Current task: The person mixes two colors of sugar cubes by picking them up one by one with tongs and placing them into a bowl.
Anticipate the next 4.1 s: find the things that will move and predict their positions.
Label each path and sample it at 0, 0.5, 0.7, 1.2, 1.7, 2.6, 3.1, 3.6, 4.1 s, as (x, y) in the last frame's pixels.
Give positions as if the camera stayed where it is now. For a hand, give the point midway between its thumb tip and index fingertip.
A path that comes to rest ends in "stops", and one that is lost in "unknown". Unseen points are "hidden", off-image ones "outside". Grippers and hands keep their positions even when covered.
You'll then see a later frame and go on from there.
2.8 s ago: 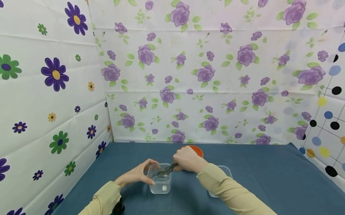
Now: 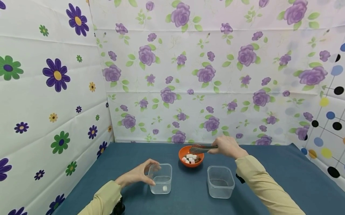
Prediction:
metal tongs: (205, 149) (205, 148) (201, 149) (191, 152) (176, 158) (168, 171) (168, 173) (168, 173) (170, 169)
right hand: (211, 151) (209, 152) (207, 152) (194, 153) (183, 159) (172, 168) (170, 171) (172, 169) (175, 167)

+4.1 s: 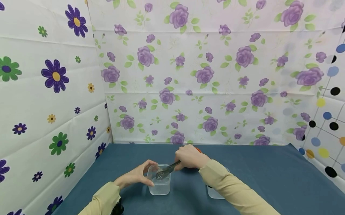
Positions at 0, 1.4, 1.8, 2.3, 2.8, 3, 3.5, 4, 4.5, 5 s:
metal tongs: (169, 170) (196, 152) (202, 151) (202, 152) (202, 153) (202, 153) (213, 150) (236, 152) (239, 158) (241, 164)
right hand: (174, 168) (199, 154) (204, 153) (204, 155) (204, 153) (204, 153) (214, 152) (235, 158) (239, 162) (240, 164)

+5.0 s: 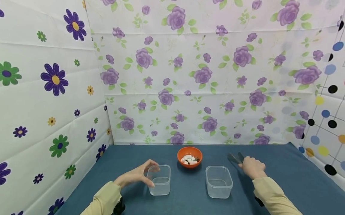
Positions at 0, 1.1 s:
right hand: (239, 164) (235, 172)

